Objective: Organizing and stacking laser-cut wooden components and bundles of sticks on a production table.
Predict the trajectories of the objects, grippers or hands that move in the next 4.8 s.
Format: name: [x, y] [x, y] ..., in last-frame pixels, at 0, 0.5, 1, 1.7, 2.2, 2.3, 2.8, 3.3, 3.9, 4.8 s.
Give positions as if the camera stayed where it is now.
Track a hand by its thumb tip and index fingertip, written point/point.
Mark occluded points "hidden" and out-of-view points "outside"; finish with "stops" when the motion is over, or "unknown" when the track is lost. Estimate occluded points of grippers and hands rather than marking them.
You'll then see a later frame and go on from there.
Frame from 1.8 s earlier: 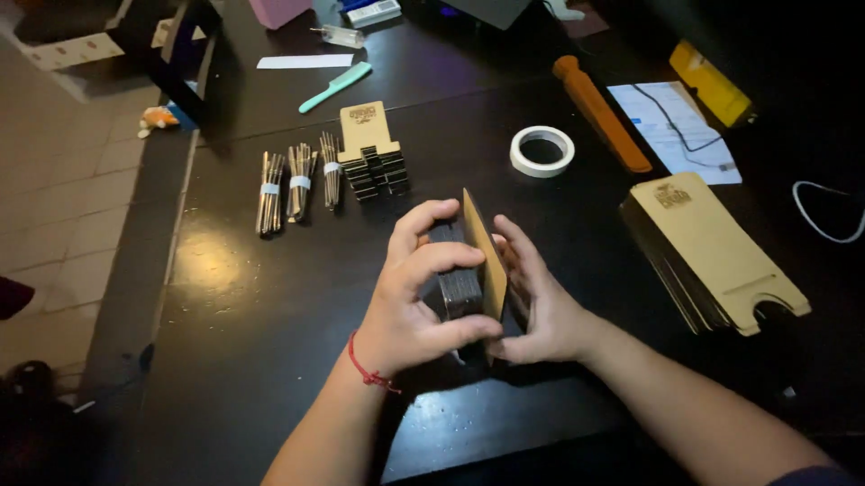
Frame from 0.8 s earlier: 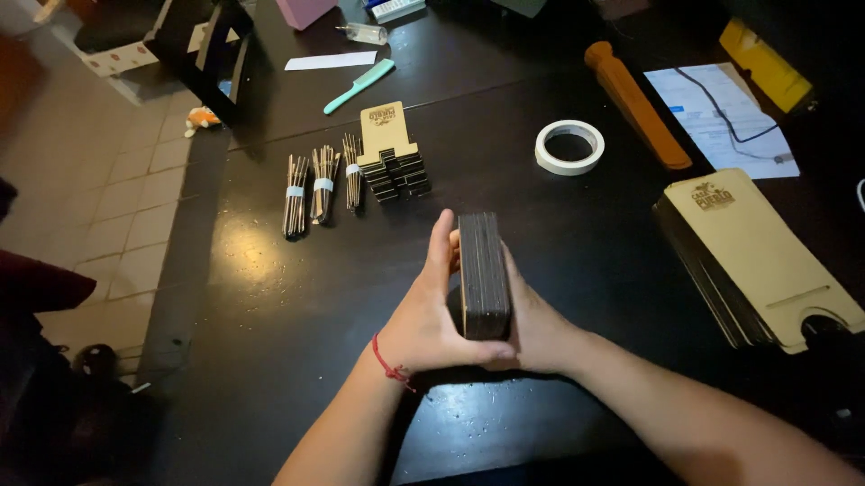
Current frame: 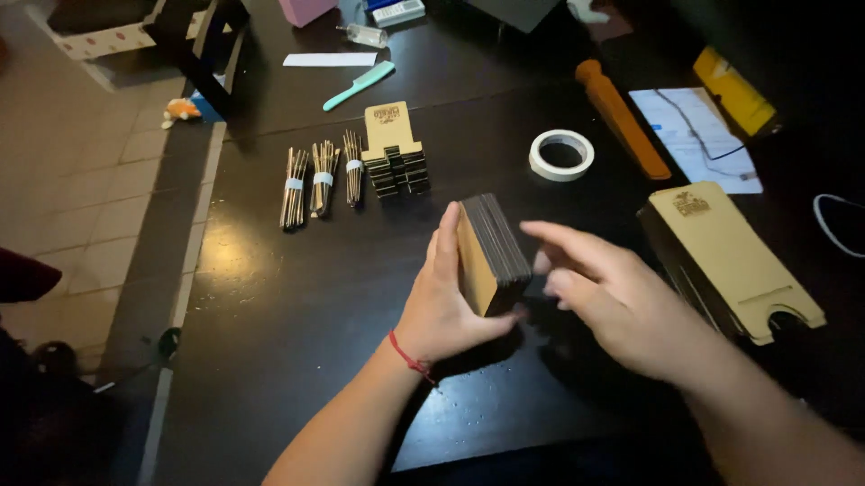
stack of slotted wooden panels: [489, 257] [456, 244] [458, 271] [493, 258] [479, 262] [469, 272] [487, 104] [447, 123] [451, 143] [466, 147]
stack of slotted wooden panels: [733, 257] [733, 257] [733, 257] [733, 257] [733, 257] [733, 257] [733, 257] [733, 257] [733, 257] [698, 252]
left hand: [515, 317]/[445, 199] [516, 301]/[427, 218] [474, 279]/[467, 244] [497, 290]/[479, 266] [487, 293]/[475, 251] [485, 298]/[474, 254] [467, 273]/[472, 270] [482, 266]/[485, 278] [485, 266]/[488, 275] [478, 276]/[479, 284]
right hand: [554, 276]/[528, 227] [481, 249]/[478, 179] [467, 257]/[439, 206] [485, 293]/[514, 229] [486, 280]/[466, 192] [488, 274]/[467, 240] [522, 125]/[511, 102] [479, 153]/[467, 137] [481, 199]/[470, 175] [660, 271]/[726, 211]

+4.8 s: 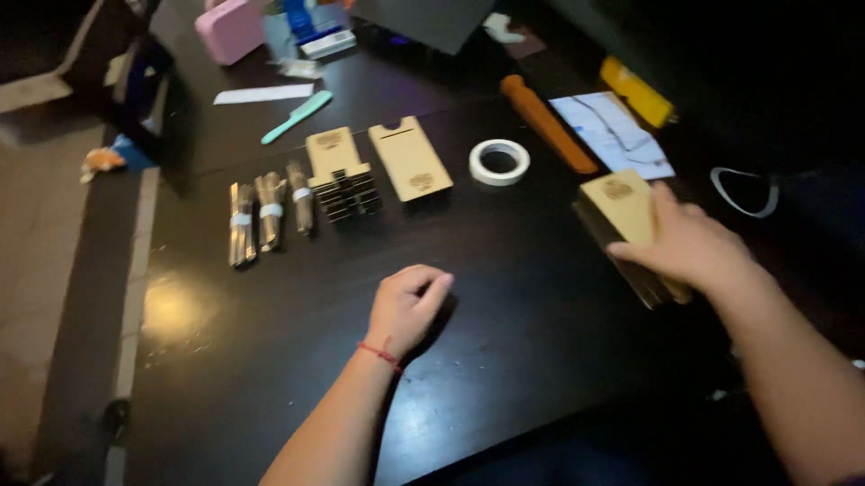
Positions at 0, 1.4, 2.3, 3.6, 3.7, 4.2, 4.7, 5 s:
stack of slotted wooden panels: [638, 227] [503, 274] [465, 256] [475, 252] [476, 251] [474, 256] [475, 255] [481, 256]
left hand: [448, 280]/[451, 288] [498, 318]/[432, 215] [505, 320]/[468, 232] [503, 319]/[471, 270] [502, 320]/[476, 274] [502, 327]/[464, 280] [509, 320]/[478, 283] [522, 321]/[485, 251]
right hand: [609, 249]/[654, 189] [501, 320]/[532, 197] [447, 342]/[474, 222] [453, 344]/[465, 223] [455, 342]/[467, 224] [458, 344]/[465, 225] [456, 342]/[461, 225] [447, 324]/[454, 224]

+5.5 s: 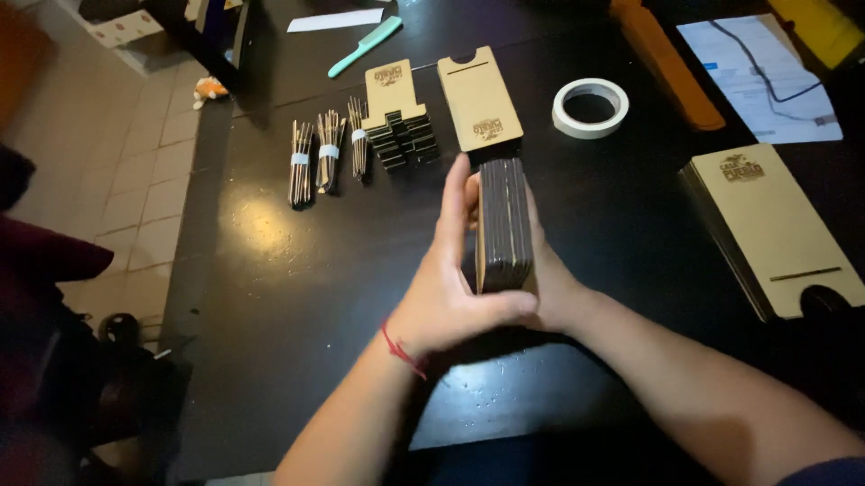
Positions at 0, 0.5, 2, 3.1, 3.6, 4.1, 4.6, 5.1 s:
stack of slotted wooden panels: [503, 227] [500, 228] [534, 211] [478, 76] [477, 79] [468, 80] [474, 88] [474, 88]
stack of slotted wooden panels: [773, 231] [773, 231] [773, 231] [773, 231] [773, 231] [773, 231] [773, 231] [743, 214]
left hand: [533, 304]/[461, 161] [522, 313]/[457, 161] [420, 313]/[381, 167] [376, 195]/[378, 180] [383, 200]/[388, 186] [383, 199]/[389, 185] [391, 205]/[401, 198] [441, 236]/[450, 231]
right hand: [469, 279]/[508, 172] [471, 327]/[509, 178] [613, 217]/[548, 155] [469, 79]/[492, 89] [479, 76]/[483, 99] [480, 74]/[480, 98] [638, 112]/[690, 44] [702, 250]/[778, 160]

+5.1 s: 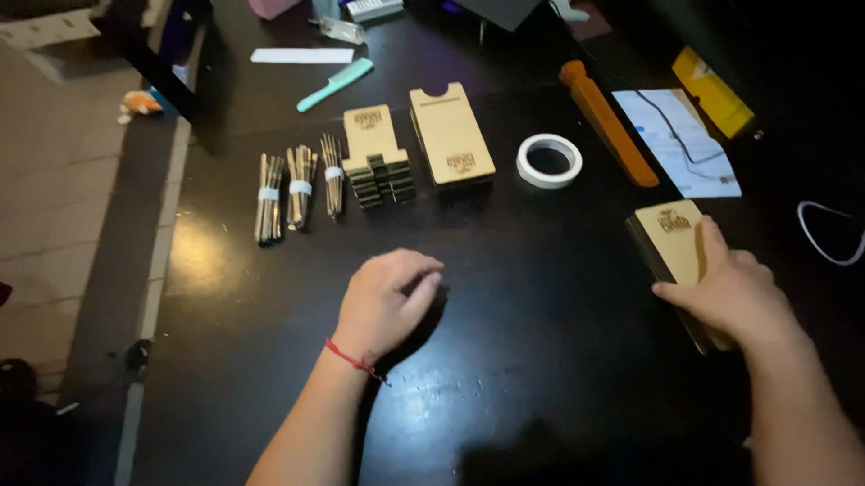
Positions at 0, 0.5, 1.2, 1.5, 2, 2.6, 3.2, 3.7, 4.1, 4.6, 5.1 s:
stack of slotted wooden panels: [680, 257] [661, 271] [448, 268] [456, 268] [464, 265] [467, 265] [467, 268] [462, 270] [456, 268] [461, 268] [455, 272]
left hand: [435, 276]/[441, 270] [463, 293]/[470, 276] [472, 345]/[419, 204] [478, 353]/[418, 219] [487, 331]/[462, 293] [479, 333]/[457, 291] [491, 335]/[473, 294] [492, 339]/[456, 303] [494, 319]/[456, 303] [489, 330]/[444, 269] [497, 335]/[411, 209]
right hand: [657, 289]/[709, 215] [647, 305]/[671, 213] [445, 367]/[456, 220] [455, 359]/[465, 229] [453, 355]/[465, 230] [457, 352]/[458, 232] [458, 352]/[461, 235] [466, 355]/[471, 233] [457, 357]/[470, 237] [455, 360]/[470, 233] [437, 358]/[441, 226]

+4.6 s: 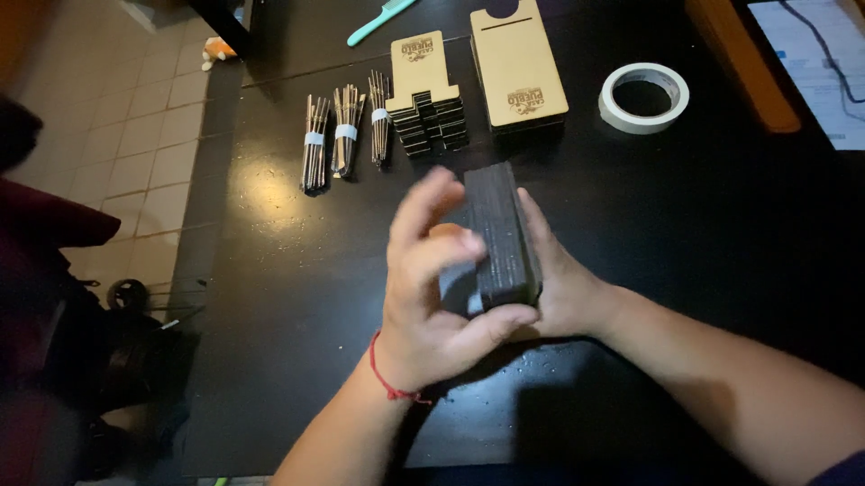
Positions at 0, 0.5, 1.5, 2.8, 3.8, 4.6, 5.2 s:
stack of slotted wooden panels: [500, 236] [489, 239] [498, 246] [475, 210] [502, 20] [503, 35] [501, 44]
left hand: [528, 317]/[473, 238] [540, 321]/[446, 159] [538, 338]/[463, 170] [449, 234]/[390, 198] [501, 292]/[509, 244] [506, 293]/[514, 253] [510, 283]/[517, 241]
right hand: [493, 337]/[521, 191] [470, 335]/[485, 181] [471, 330]/[461, 227] [524, 244]/[512, 156] [545, 68]/[500, 31] [534, 100]/[495, 59] [527, 129]/[509, 80]

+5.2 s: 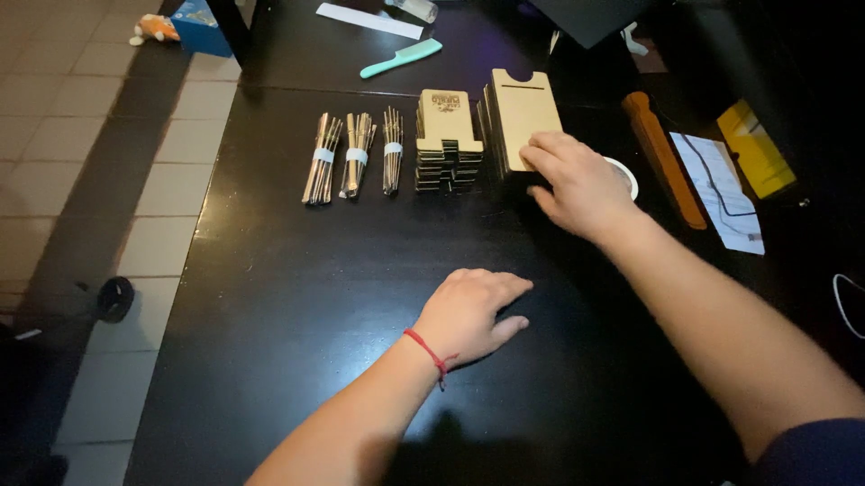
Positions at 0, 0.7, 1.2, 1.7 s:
stack of slotted wooden panels: [524, 119] [542, 125] stops
left hand: [522, 319]/[527, 283] [518, 170]/[493, 158] stops
right hand: [531, 190]/[526, 148] [576, 174]/[569, 153] [575, 163]/[566, 149] [579, 160]/[567, 151]

